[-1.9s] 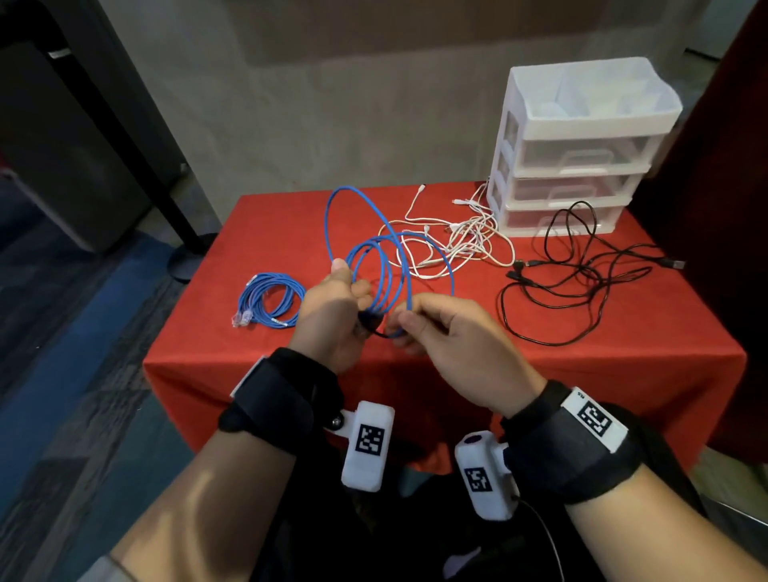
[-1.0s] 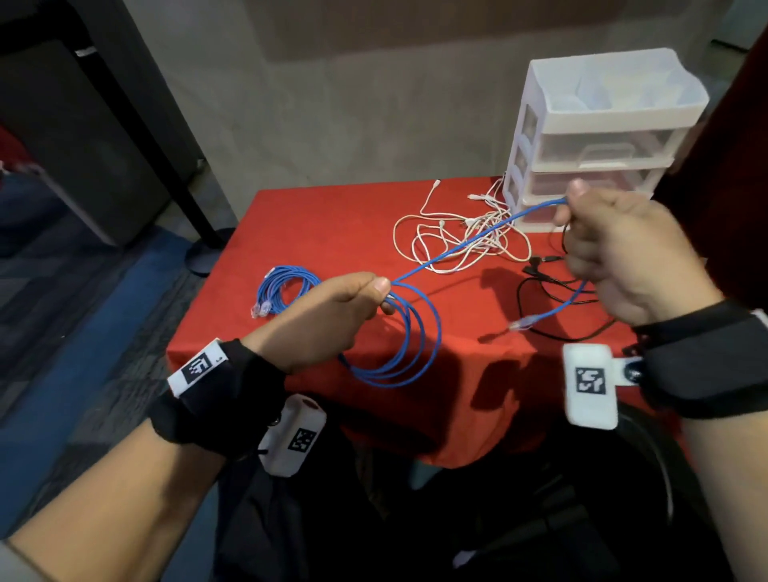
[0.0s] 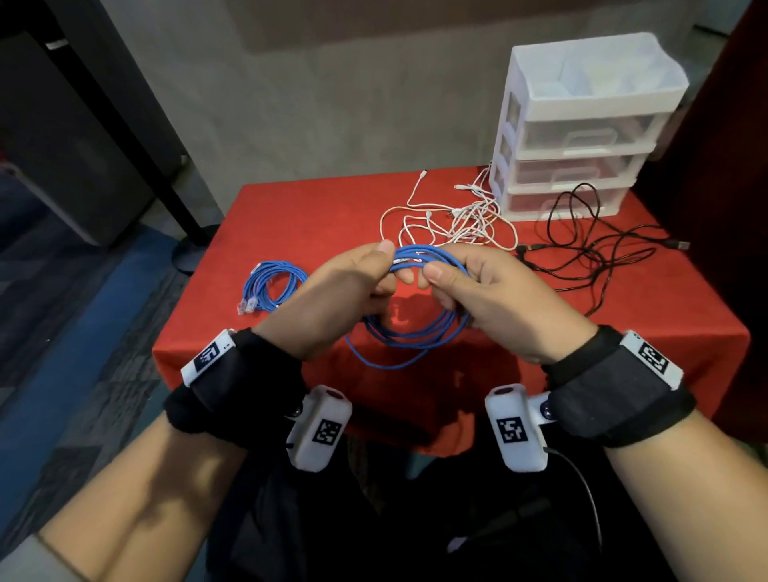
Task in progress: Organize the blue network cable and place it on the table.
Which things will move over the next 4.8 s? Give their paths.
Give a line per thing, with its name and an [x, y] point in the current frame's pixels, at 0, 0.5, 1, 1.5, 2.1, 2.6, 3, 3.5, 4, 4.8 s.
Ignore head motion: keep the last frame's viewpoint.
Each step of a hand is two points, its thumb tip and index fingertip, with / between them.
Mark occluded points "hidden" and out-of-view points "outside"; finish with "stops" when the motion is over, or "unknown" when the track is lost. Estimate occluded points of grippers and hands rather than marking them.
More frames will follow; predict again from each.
blue network cable: [414, 300] [384, 290] [388, 301] [418, 307] [385, 278] [399, 271] [392, 276] [344, 262] [409, 285] [341, 279]
left hand: [393, 242]/[397, 278] [350, 225]/[360, 264] [372, 242]/[380, 277] [396, 255]/[406, 287] [348, 219]/[360, 251] [361, 225]/[381, 247] [347, 228]/[361, 253] [296, 221]/[319, 248] [364, 250]/[384, 275] [283, 252]/[309, 267]
right hand: [429, 268]/[425, 291] [464, 268]/[469, 299] [439, 279]/[446, 255] [434, 270]/[459, 291] [448, 283]/[468, 304] [429, 246]/[400, 268] [412, 280]/[397, 292] [463, 303]/[457, 314] [429, 267]/[418, 261] [479, 276]/[467, 277]

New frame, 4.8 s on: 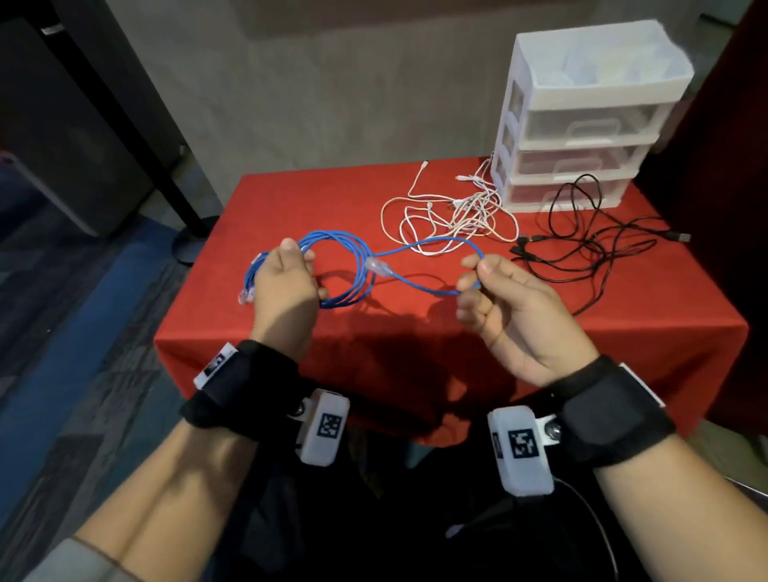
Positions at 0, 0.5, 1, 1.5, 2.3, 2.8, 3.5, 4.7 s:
blue network cable: [342, 269] [386, 260] [368, 267] [421, 324] [420, 310] [398, 288] [410, 298] [295, 268]
left hand: [284, 241]/[311, 257] [340, 246]/[366, 260] [319, 237]/[341, 254] [406, 266]/[419, 250] [393, 263]/[399, 287] [367, 242]/[376, 265] [381, 280]/[388, 283] [412, 275]/[425, 257]
right hand: [480, 266]/[468, 267] [401, 289]/[406, 286] [441, 302]/[427, 295] [432, 271]/[423, 283] [416, 295]/[430, 283] [427, 280]/[441, 297] [428, 282]/[421, 281] [503, 279]/[513, 287]

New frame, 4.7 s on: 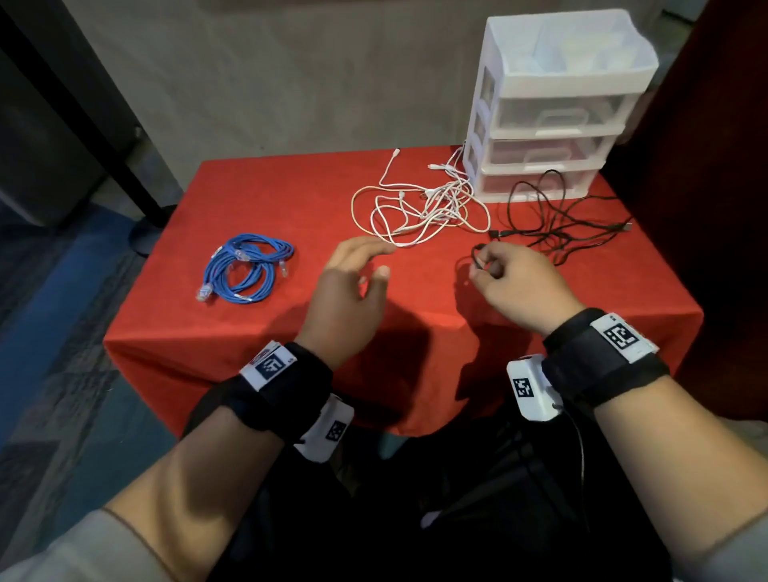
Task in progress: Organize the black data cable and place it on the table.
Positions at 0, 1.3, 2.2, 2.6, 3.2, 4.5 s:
long black data cable: [552, 228] [447, 282] [392, 273] [365, 267] [415, 296] [404, 308]
left hand: [381, 268]/[395, 249] [389, 265]/[399, 277] [371, 258]/[386, 290] [339, 217]/[354, 240] [405, 259]/[417, 292] [398, 301]/[394, 281]
right hand: [474, 271]/[484, 278] [395, 279]/[393, 222] [419, 272]/[422, 291] [399, 317]/[404, 339] [412, 297]/[427, 270] [415, 270]/[418, 286]

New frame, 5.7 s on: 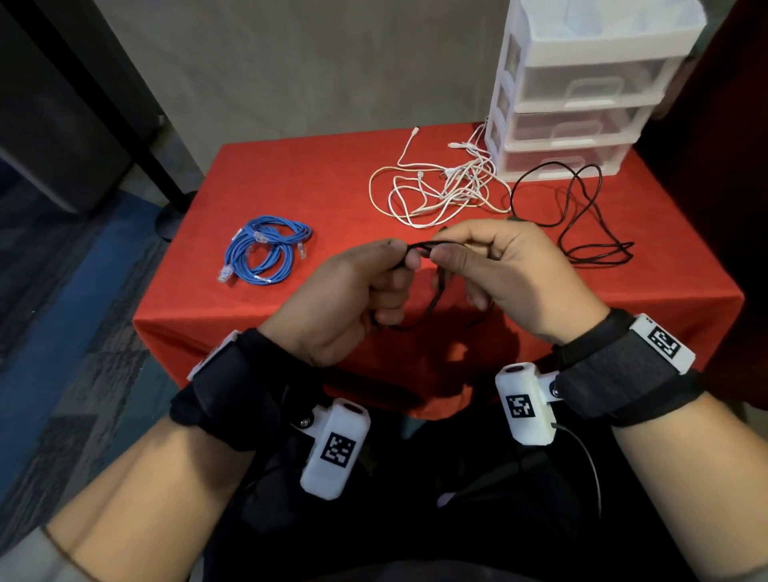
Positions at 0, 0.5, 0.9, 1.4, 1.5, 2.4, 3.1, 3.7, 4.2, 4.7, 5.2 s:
long black data cable: [420, 276] [410, 258] [403, 263] [414, 281] [417, 277] [404, 277] [392, 284] [409, 252] [410, 262] [419, 260] [406, 271]
left hand: [401, 246]/[415, 263] [386, 247]/[396, 254] [380, 240]/[400, 246] [401, 244]/[423, 258] [397, 244]/[417, 256] [394, 260]/[419, 240] [370, 234]/[383, 247] [365, 223]/[396, 242] [393, 247]/[411, 267] [388, 229]/[402, 244] [391, 231]/[400, 231]
right hand: [436, 250]/[431, 255] [446, 251]/[430, 256] [434, 280]/[419, 285] [427, 258]/[430, 274] [437, 259]/[440, 268] [426, 266]/[417, 276] [419, 286]/[449, 305] [435, 255]/[428, 273] [430, 257]/[425, 274] [430, 283]/[425, 292] [396, 296]/[396, 268]

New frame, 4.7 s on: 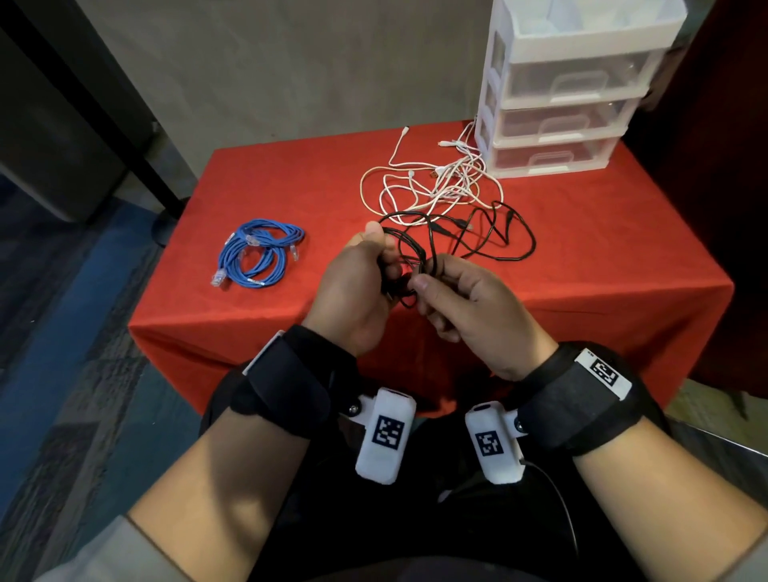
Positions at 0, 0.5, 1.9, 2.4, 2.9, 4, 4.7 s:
long black data cable: [408, 258] [396, 269] [382, 264] [386, 275] [384, 301] [359, 260] [360, 277]
left hand: [376, 228]/[391, 242] [379, 230]/[388, 229] [361, 215]/[376, 228] [367, 238]/[377, 258] [374, 259]/[381, 288] [334, 241]/[339, 247] [324, 254]/[340, 261]
right hand: [419, 281]/[415, 290] [388, 294]/[387, 267] [364, 258]/[376, 258] [386, 228]/[395, 258] [407, 249]/[412, 271] [418, 270]/[420, 282] [404, 292]/[406, 300]

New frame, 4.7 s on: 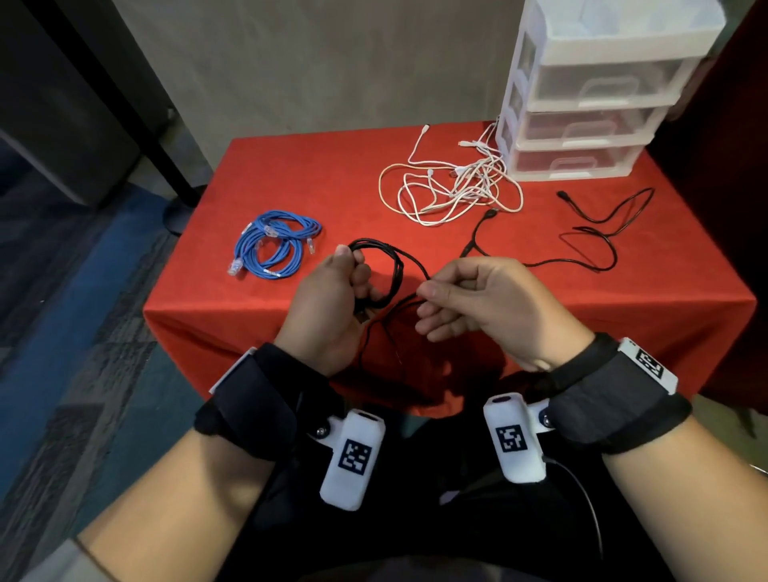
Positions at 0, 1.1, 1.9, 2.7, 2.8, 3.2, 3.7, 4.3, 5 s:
long black data cable: [382, 274] [411, 296] [394, 320] [352, 257] [368, 261] [373, 279] [423, 326] [416, 311] [412, 302]
left hand: [345, 248]/[363, 257] [395, 261]/[417, 274] [395, 291]/[411, 279] [319, 223]/[331, 218] [337, 235]/[345, 225] [343, 260]/[358, 258] [418, 282]/[434, 293] [407, 275]/[409, 309] [405, 259]/[407, 290]
right hand: [425, 291]/[427, 299] [441, 275]/[437, 293] [418, 302]/[419, 303] [408, 341]/[394, 351] [407, 311]/[391, 314] [396, 309]/[380, 309] [403, 318]/[399, 259] [408, 305]/[418, 307] [424, 255]/[435, 263]

